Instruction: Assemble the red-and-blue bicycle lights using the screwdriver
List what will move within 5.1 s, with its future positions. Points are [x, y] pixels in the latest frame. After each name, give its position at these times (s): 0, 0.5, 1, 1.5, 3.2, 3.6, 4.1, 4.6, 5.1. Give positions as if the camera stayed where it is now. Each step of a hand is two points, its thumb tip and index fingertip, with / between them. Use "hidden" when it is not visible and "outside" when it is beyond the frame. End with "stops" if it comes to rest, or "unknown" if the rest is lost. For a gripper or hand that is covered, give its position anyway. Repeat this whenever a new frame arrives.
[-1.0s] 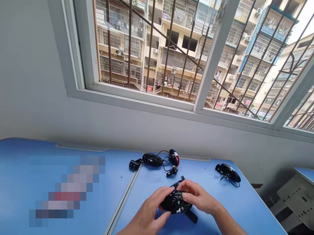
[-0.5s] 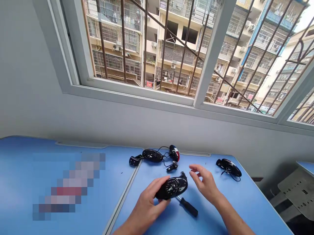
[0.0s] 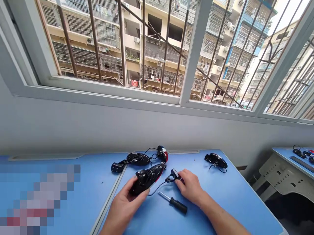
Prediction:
black oval bicycle light: [148, 179] [149, 181] [149, 187] [150, 188] [151, 188] [152, 188] [152, 189] [151, 189] [151, 191]
black wired button switch: [174, 175] [143, 225] [144, 221] stops
black-handled screwdriver: [175, 203] [175, 203] [175, 203] [175, 203] [175, 203] [175, 203] [172, 205] [192, 190] [176, 178]
red-and-blue bicycle light with cable: [216, 161] [216, 161] [216, 161] [216, 161] [195, 158] [179, 157] stops
left hand: [147, 186]/[141, 176] [147, 189]/[146, 176] [146, 196]/[148, 180] [146, 198]/[148, 180] [149, 194]/[149, 181] [148, 195]/[150, 181] [149, 198]/[151, 180] [149, 188]/[148, 175] [142, 207]/[139, 223]
right hand: [178, 181]/[176, 181] [150, 229]/[148, 216] [167, 203]/[160, 198] [167, 205]/[162, 195] [197, 160]/[198, 155] [181, 159]/[182, 153] [180, 210]/[177, 198] [197, 186]/[196, 187] [180, 173]/[179, 171]

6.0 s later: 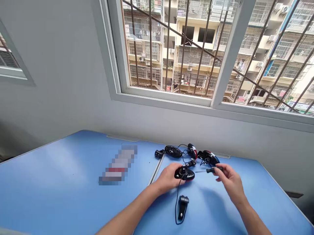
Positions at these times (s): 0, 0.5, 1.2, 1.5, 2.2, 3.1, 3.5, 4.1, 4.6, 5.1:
black-handled screwdriver: [211, 170] [201, 154] [191, 161] [190, 161] [188, 164] [183, 163] stops
right hand: [214, 168]/[215, 166] [204, 154]/[203, 147] [197, 163]/[194, 155] [195, 164]/[192, 156] [192, 167]/[188, 159] [188, 164]/[184, 157] [190, 162]/[185, 155] [189, 162]/[184, 158] [189, 163]/[186, 155] [190, 162]/[187, 157]

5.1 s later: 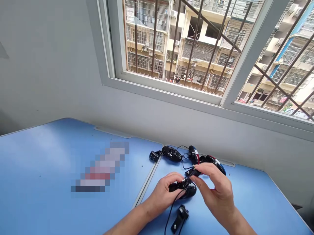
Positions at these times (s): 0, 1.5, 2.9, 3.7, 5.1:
right hand: [197, 176]/[195, 170] [197, 181]/[190, 174] [195, 186]/[188, 176] [198, 181]/[191, 176] [197, 184]/[191, 176]

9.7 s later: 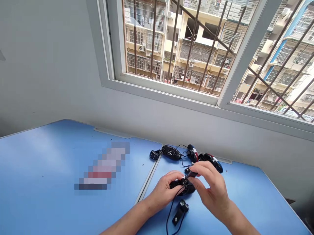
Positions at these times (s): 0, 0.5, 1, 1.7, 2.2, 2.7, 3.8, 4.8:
black-handled screwdriver: [190, 176] [190, 176] [191, 175] [189, 177] [189, 176] [190, 176] [190, 177] [206, 194]
right hand: [195, 176]/[190, 171] [195, 176]/[188, 171] [194, 176]/[191, 170] [196, 177]/[188, 170] [195, 176]/[189, 171] [194, 176]/[189, 173] [198, 179]/[189, 171] [209, 182]/[207, 178]

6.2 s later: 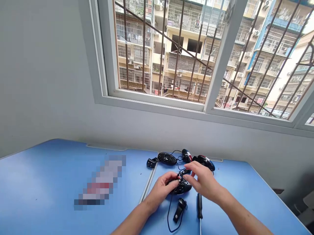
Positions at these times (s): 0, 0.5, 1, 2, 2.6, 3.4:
small black ring clamp: [181, 176] [182, 176] [198, 177] [200, 186] [205, 192] [200, 183]
left hand: [181, 181]/[181, 180] [178, 184]/[182, 177] [175, 180]/[179, 175] [203, 192]/[204, 186] [198, 195]/[205, 196] [200, 188]/[202, 182]
right hand: [186, 176]/[182, 170] [184, 174]/[181, 174] [200, 176]/[198, 177] [207, 184]/[202, 186] [208, 179]/[204, 187] [207, 181]/[204, 185]

